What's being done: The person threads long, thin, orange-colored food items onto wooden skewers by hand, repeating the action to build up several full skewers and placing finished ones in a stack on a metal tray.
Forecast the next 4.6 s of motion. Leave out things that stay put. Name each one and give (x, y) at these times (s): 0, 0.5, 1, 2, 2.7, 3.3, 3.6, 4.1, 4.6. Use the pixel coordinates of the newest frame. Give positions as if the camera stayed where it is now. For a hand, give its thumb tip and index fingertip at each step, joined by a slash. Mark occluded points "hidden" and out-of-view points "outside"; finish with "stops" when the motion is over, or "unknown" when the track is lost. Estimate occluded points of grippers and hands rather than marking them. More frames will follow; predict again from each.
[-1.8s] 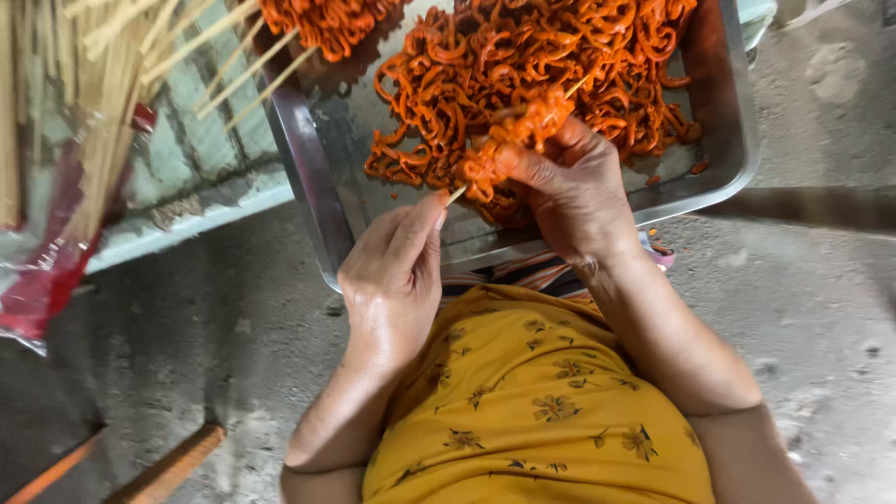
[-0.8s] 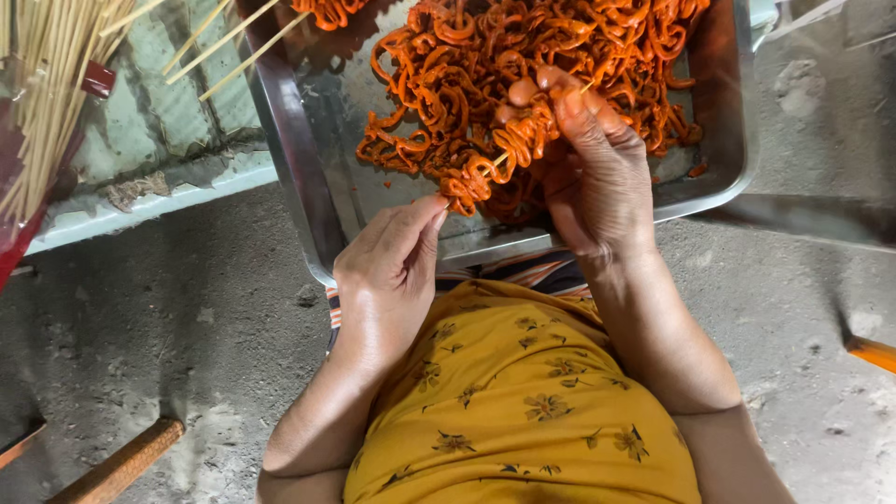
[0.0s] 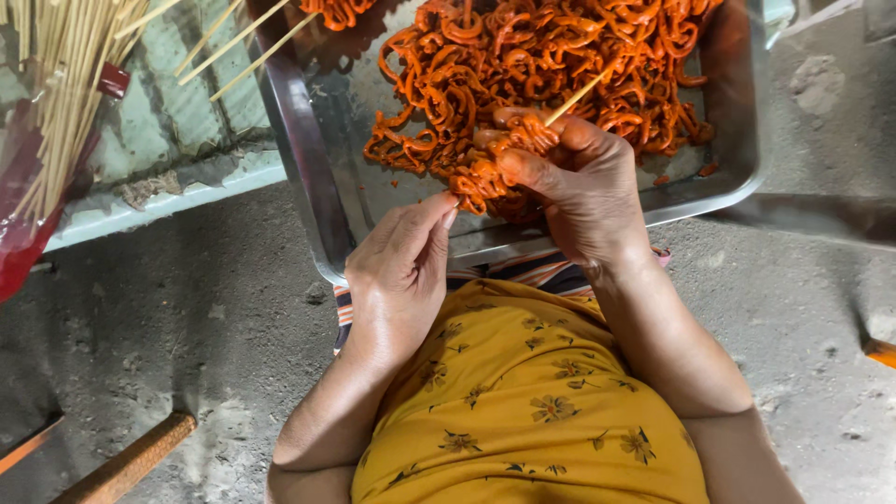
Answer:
wooden skewer with orange strands: (515, 151) (508, 159) (434, 115) (393, 105) (392, 106) (399, 112) (415, 123) (491, 173) (492, 176)
long orange food strand: hidden hidden hidden (482, 132) (622, 126) (618, 123) (619, 124) (593, 116) (589, 118)
left hand: (450, 213)/(446, 199) (445, 218)/(443, 202) (389, 190)/(387, 178) (355, 187)/(346, 173) (353, 186)/(343, 174) (359, 186)/(349, 174) (367, 192)/(360, 181) (421, 229)/(414, 217) (425, 235)/(417, 223)
right hand: (513, 158)/(509, 111) (525, 152)/(517, 120) (609, 109)/(637, 60) (488, 137)/(491, 125) (668, 114)/(638, 101) (640, 147)/(624, 113) (646, 144)/(625, 117) (620, 104)/(603, 81) (604, 99)/(594, 82)

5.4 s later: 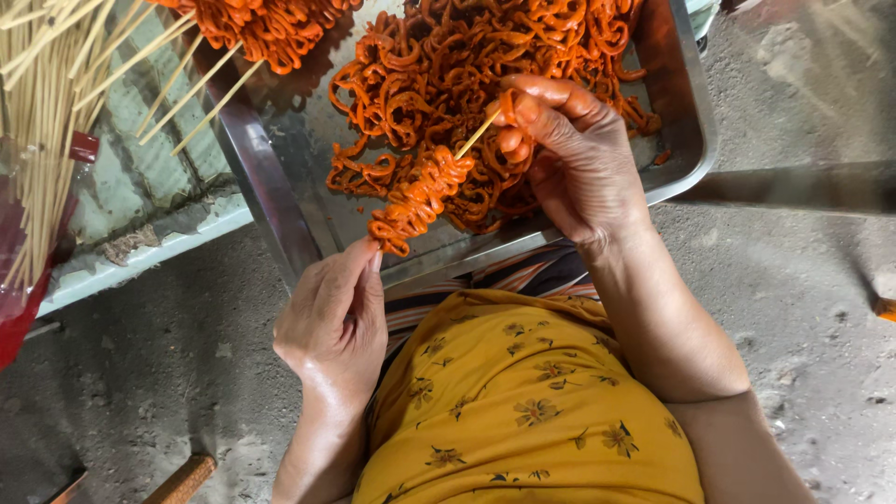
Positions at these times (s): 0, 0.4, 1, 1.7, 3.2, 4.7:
long orange food strand: (510, 111) (522, 115) (513, 116) (511, 126) (513, 120) (489, 130)
right hand: (533, 107)/(522, 80) (539, 101)/(533, 78) (535, 108)/(527, 85) (533, 116)/(516, 99) (544, 114)/(540, 95) (527, 117)/(524, 94)

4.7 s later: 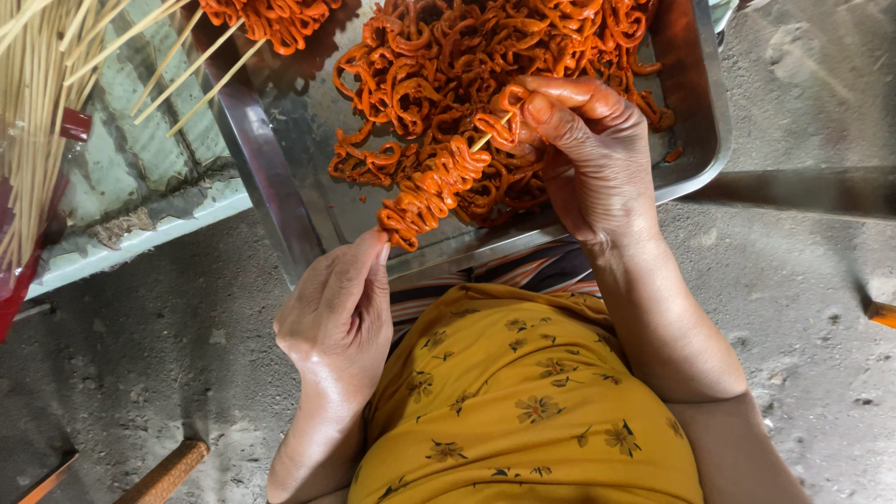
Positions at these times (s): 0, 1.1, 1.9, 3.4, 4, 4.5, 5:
long orange food strand: (503, 119) (494, 129) (487, 127) (505, 139) (493, 134) (493, 132) (486, 134)
left hand: (386, 247)/(373, 233) (402, 240)/(392, 225) (393, 250)/(381, 236) (393, 256)/(385, 242) (385, 256)/(374, 245) (381, 259)/(369, 246) (393, 258)/(385, 240)
right hand: (544, 106)/(541, 82) (523, 125)/(525, 108) (546, 101)/(534, 78) (545, 90)/(504, 103) (555, 109)/(536, 91) (544, 119)/(541, 100) (531, 128)/(529, 114)

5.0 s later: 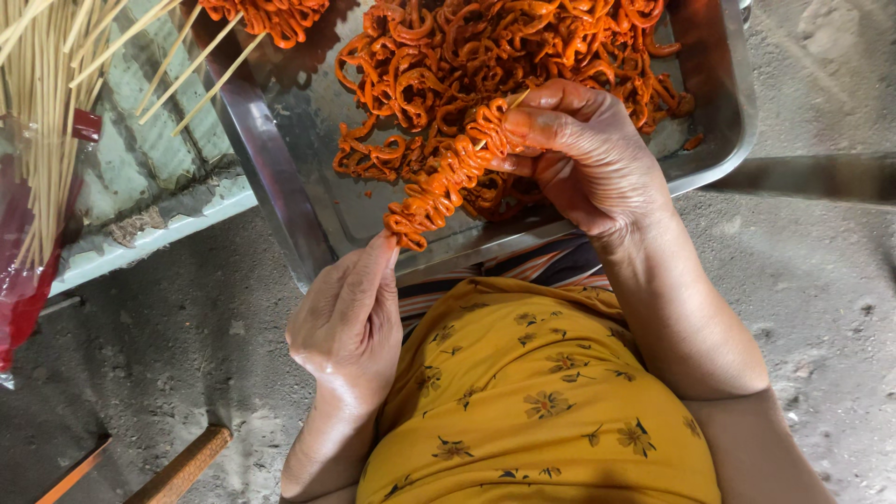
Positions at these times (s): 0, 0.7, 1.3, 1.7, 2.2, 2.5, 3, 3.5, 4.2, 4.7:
wooden skewer with orange strands: (451, 171) (459, 166) (453, 137) (451, 136) (450, 141) (454, 143) (453, 149) (456, 152) (435, 125) (328, 99)
left hand: (394, 253)/(384, 235) (409, 238)/(395, 227) (396, 223)/(386, 211) (395, 221)/(381, 208) (400, 220)/(390, 204) (400, 220)/(387, 207) (403, 221)/(393, 206) (404, 220)/(395, 207) (382, 222)/(376, 211) (317, 198)/(306, 183)
right hand: (535, 118)/(533, 103) (480, 160)/(480, 116) (448, 187)/(437, 118) (438, 175)/(439, 116) (460, 149)/(451, 104) (467, 142)/(462, 114) (501, 102)/(474, 62) (499, 104)/(479, 85) (508, 140)/(518, 82) (560, 150)/(557, 131)

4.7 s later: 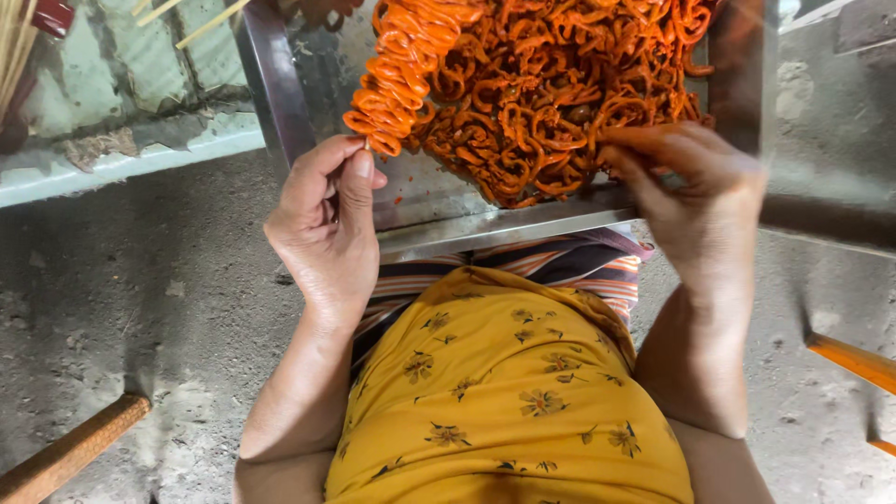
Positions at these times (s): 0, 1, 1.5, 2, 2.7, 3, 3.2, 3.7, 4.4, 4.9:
wooden skewer with orange strands: (405, 59) (412, 72) (418, 79) (424, 81) stops
long orange food strand: hidden (586, 152) (583, 58) (608, 125) (617, 130) (613, 126) (602, 132) (615, 144) (686, 125) (633, 126)
left hand: (367, 160)/(358, 142) (375, 162)/(369, 147) (374, 164)/(369, 151) (378, 169)/(371, 153) stops
right hand: (616, 158)/(621, 138) (628, 131)/(611, 119) (648, 50)/(636, 35) (625, 138)/(636, 111) (645, 113)/(628, 109) (642, 111)/(631, 82) (621, 120)/(635, 107) (652, 128)/(657, 105) (674, 118)/(682, 103) (647, 156)/(661, 135)

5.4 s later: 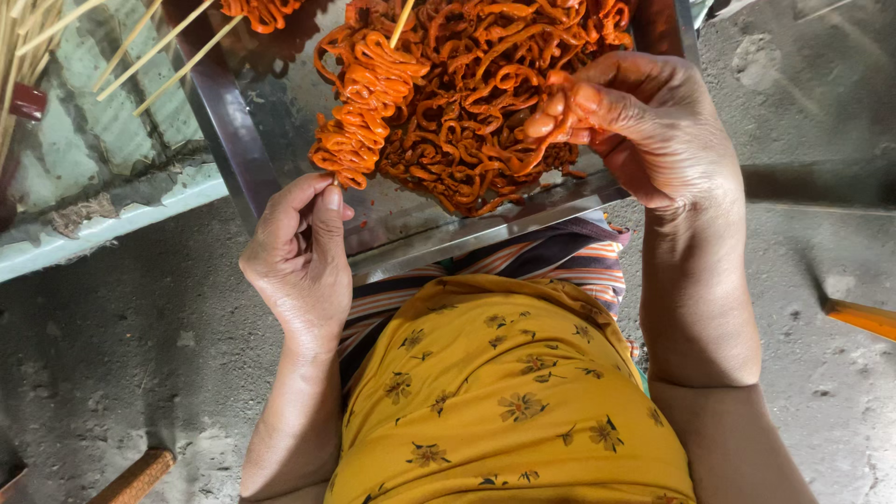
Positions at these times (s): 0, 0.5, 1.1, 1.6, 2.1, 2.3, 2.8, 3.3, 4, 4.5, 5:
wooden skewer with orange strands: (368, 104) (429, 143) (467, 176) (468, 184) (464, 197) (469, 181) (454, 183) (452, 182) (453, 195) (459, 204) (453, 195)
long orange food strand: (557, 118) (553, 97) (568, 93) (569, 102) (538, 135) (537, 111) (555, 69) (523, 87) (527, 112) (543, 121) (528, 123)
left hand: (337, 192)/(327, 178) (366, 213)/(362, 205) (398, 240)/(390, 227) (397, 244)/(391, 229) (389, 250)/(382, 236) (393, 243)/(383, 232) (393, 248)/(385, 235) (394, 248)/(384, 234) (384, 259)/(372, 246) (386, 263)/(379, 254) (387, 253)/(376, 238)
right hand: (592, 90)/(577, 97) (590, 93)/(575, 86) (595, 96)/(584, 81) (595, 101)/(576, 86) (553, 139)/(552, 116) (583, 116)/(573, 115) (572, 98)/(561, 83) (565, 112)/(558, 93) (559, 127)/(554, 114) (581, 117)/(559, 57) (568, 109)/(557, 95)

